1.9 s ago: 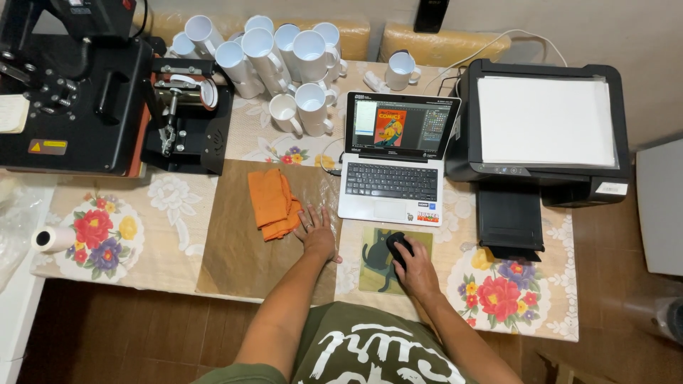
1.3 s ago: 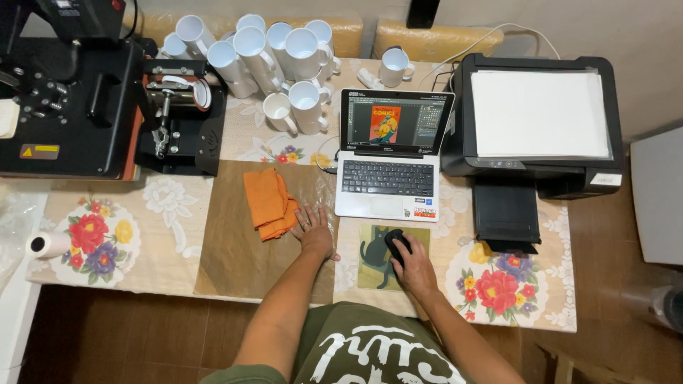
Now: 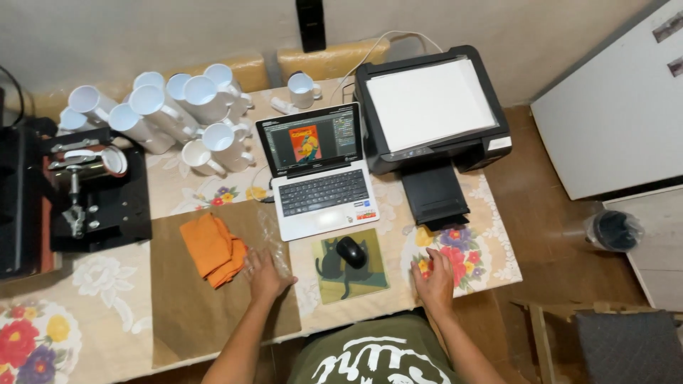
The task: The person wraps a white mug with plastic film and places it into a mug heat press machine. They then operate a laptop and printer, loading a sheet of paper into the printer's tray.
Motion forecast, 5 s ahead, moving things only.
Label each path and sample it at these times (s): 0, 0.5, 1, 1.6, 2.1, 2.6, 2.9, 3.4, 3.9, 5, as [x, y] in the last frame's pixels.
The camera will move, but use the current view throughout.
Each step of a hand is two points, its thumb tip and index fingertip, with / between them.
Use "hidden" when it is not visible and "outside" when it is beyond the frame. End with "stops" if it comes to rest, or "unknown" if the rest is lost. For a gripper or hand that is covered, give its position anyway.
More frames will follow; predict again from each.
clear plastic pack of paper: [431, 105] [431, 105] [431, 105] [429, 105] [444, 100] [437, 102] [445, 98] [444, 89] [447, 91] [451, 92]
left hand: [297, 278]/[264, 247] [378, 211]/[362, 199] [422, 249]/[409, 241] [443, 206]/[435, 195] [485, 119]/[467, 108] [476, 127]/[459, 117] [487, 125]/[461, 114] [495, 114]/[470, 115] [481, 115]/[478, 117] [493, 119]/[474, 124]
right hand: [414, 264]/[427, 249] [473, 142]/[483, 132] [482, 124]/[482, 124] [491, 126]/[489, 125] [489, 125]/[489, 122] [485, 115]/[484, 117] [490, 106]/[492, 85] [483, 106]/[479, 103] [487, 102]/[479, 100] [496, 103]/[487, 105]

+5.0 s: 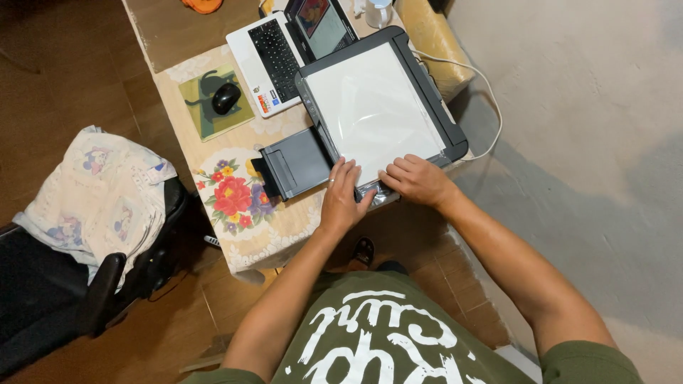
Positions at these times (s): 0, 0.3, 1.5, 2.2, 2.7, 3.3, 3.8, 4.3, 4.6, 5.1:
white paper sheets: hidden hidden [367, 114] [377, 125] [391, 151] [417, 183] [438, 268] [348, 158] [338, 178] [342, 224]
clear plastic pack of paper: [374, 112] [374, 113] [374, 113] [375, 114] [374, 111] [378, 113] [274, 39] stops
left hand: [375, 192]/[360, 168] [374, 192]/[360, 169] [374, 192]/[359, 170] [380, 200]/[362, 166] [370, 208]/[371, 166] [373, 216]/[357, 169] [372, 227]/[405, 227] [308, 179]/[319, 152] [289, 179]/[305, 153] [282, 205]/[309, 185]
right hand: [385, 180]/[385, 176] [379, 187]/[380, 183] [386, 172]/[387, 169] [405, 183]/[396, 180] [423, 204]/[414, 199] [479, 226]/[467, 226] [438, 320]/[435, 314] [416, 279]/[439, 225] [430, 284]/[439, 207] [386, 224]/[447, 132]

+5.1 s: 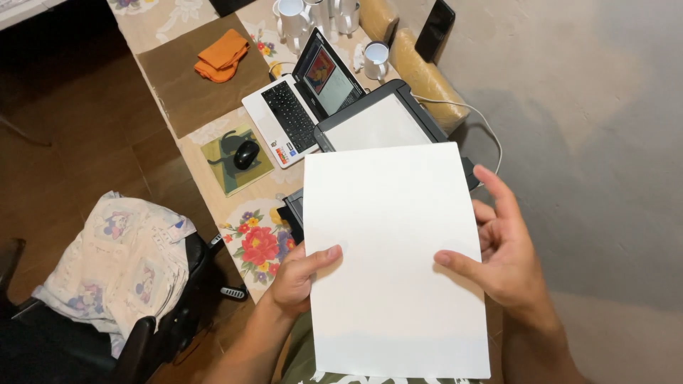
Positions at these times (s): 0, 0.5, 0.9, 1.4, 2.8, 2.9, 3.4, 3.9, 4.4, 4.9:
white paper sheets: [395, 261] [351, 224] [339, 222] [349, 228] [364, 248] [364, 250] [369, 252] [350, 228] [316, 164] [325, 170]
left hand: [335, 251]/[353, 228] [317, 252]/[335, 222] [302, 248]/[320, 221] [314, 251]/[333, 221] [325, 243]/[332, 241] [324, 246]/[327, 240] [316, 243]/[319, 206] [290, 208]/[292, 179] [293, 193]/[297, 177] [323, 226]/[330, 204]
right hand: [440, 257]/[479, 171] [373, 209]/[441, 93] [500, 146]/[504, 149] [414, 134]/[483, 77] [444, 165]/[446, 115] [442, 160]/[440, 130] [440, 167]/[448, 125] [431, 256]/[431, 225] [422, 186]/[404, 183] [386, 209]/[383, 211]

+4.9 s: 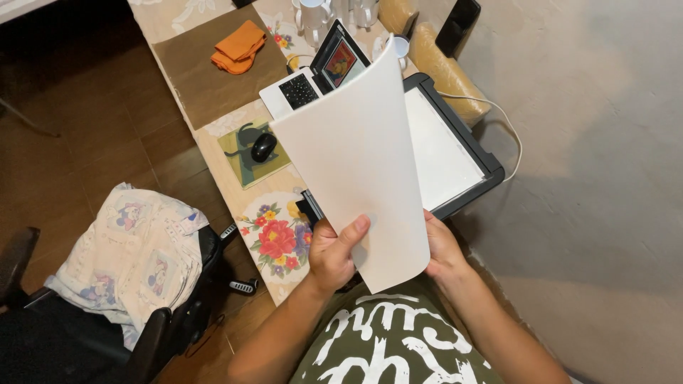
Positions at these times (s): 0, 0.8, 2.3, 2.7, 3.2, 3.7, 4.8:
white paper sheets: [357, 165] [417, 198] [284, 124] [340, 142] [418, 170] [412, 155] [469, 140]
left hand: [363, 221]/[369, 199] [399, 247]/[416, 239] [300, 176]/[281, 154] [361, 222]/[335, 192] [402, 251]/[392, 216] [398, 223]/[380, 189] [439, 115]/[447, 117]
right hand: [414, 206]/[409, 208] [467, 201]/[422, 190] [427, 227]/[419, 210] [434, 207]/[398, 198] [466, 213]/[411, 192] [469, 207]/[424, 178] [444, 44]/[436, 39]

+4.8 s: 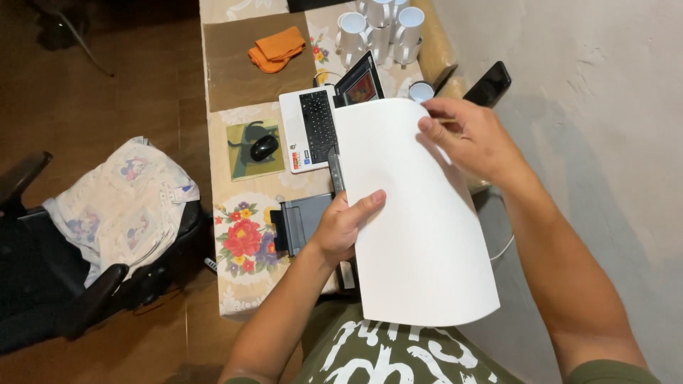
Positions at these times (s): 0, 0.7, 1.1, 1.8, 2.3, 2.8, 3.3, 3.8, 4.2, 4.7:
white paper sheets: [414, 219] [420, 237] [420, 238] [429, 235] [430, 237] [434, 231] [438, 228] [441, 227] [438, 230] [428, 216]
left hand: [387, 186]/[395, 191] [390, 211]/[399, 211] [377, 152]/[353, 136] [358, 147]/[353, 146] [355, 153]/[360, 153] [382, 148]/[385, 161] [423, 156]/[409, 157] [417, 155]/[401, 146] [385, 178]/[382, 169] [395, 185]/[390, 176]
right hand: [416, 119]/[421, 108] [407, 164]/[404, 169] [402, 163]/[403, 172] [465, 133]/[456, 128] [476, 136]/[470, 132] [482, 147]/[464, 137] [486, 148]/[465, 136] [491, 148]/[467, 134] [495, 151]/[473, 140] [499, 178]/[483, 166]

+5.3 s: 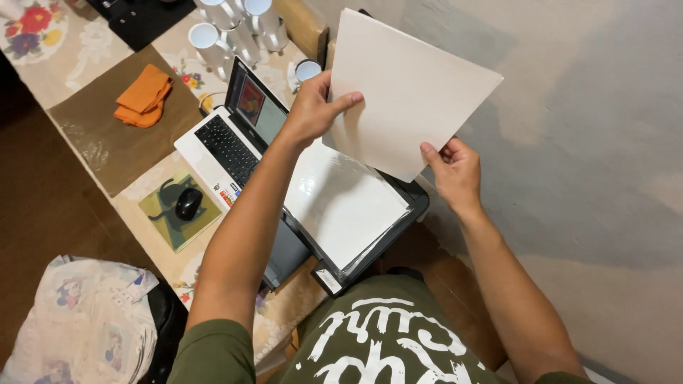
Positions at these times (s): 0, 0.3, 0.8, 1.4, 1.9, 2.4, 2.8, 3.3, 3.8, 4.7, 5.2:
white paper sheets: [400, 96] [418, 93] [378, 67] [314, 64] [308, 65] [404, 73] [425, 93] [420, 98] [415, 99] [418, 100] [418, 108]
black printer paper support flap: hidden hidden [379, 159] [376, 148] [389, 133] [426, 148] hidden hidden hidden hidden hidden
left hand: [363, 95]/[357, 81] [388, 79]/[390, 67] [339, 63]/[336, 52] [277, 71]/[265, 62] [268, 78]/[255, 70] [368, 64]/[367, 48] [397, 78]/[400, 64] [397, 83]/[398, 72] [392, 85]/[394, 75] [401, 82]/[394, 76] [388, 92]/[386, 90]
right hand: [424, 145]/[428, 150] [421, 157]/[427, 159] [398, 192]/[401, 181] [378, 164]/[379, 141] [400, 133]/[408, 113] [418, 153]/[419, 150] [419, 166]/[424, 173] [413, 170]/[418, 175] [412, 172]/[415, 170] [414, 180]/[424, 167] [415, 181]/[429, 164]

